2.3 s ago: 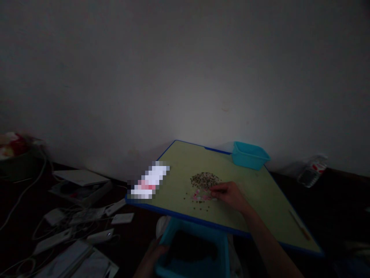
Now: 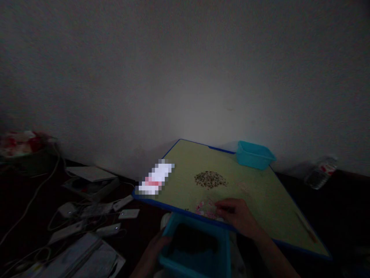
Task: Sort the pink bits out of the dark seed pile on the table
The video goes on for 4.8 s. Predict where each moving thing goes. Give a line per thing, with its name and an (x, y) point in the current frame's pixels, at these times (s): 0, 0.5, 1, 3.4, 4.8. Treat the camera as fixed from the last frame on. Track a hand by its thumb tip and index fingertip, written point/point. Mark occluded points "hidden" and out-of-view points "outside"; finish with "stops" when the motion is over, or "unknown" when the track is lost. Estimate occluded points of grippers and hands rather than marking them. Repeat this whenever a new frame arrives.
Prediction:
clear plastic scraper card with pink print: (208, 209) (213, 211) (209, 205) (221, 195) (222, 192)
right hand: (217, 210)/(213, 210) (222, 212)/(219, 212) (219, 207)/(215, 207) (231, 199)/(224, 198) (232, 196)/(225, 194)

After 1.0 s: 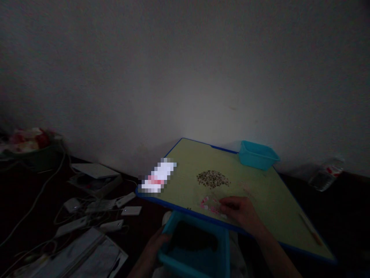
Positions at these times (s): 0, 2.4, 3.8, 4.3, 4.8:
clear plastic scraper card with pink print: (212, 204) (223, 195) (224, 192) (221, 192) (220, 192)
right hand: (221, 207)/(217, 206) (234, 199)/(227, 197) (235, 196)/(227, 194) (232, 195)/(225, 192) (231, 195)/(224, 193)

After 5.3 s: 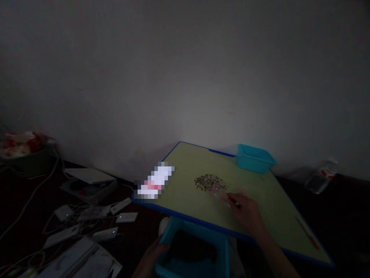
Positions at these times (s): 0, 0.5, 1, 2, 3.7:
clear plastic scraper card with pink print: (220, 195) (220, 197) (217, 195) (215, 194) (202, 190)
left hand: (172, 242)/(177, 233) (170, 242)/(175, 233) (171, 243)/(177, 228) (172, 242)/(176, 233) (171, 246)/(172, 239)
right hand: (232, 199)/(225, 196) (230, 201)/(223, 198) (227, 199)/(219, 197) (222, 195)/(216, 193) (212, 192)/(205, 193)

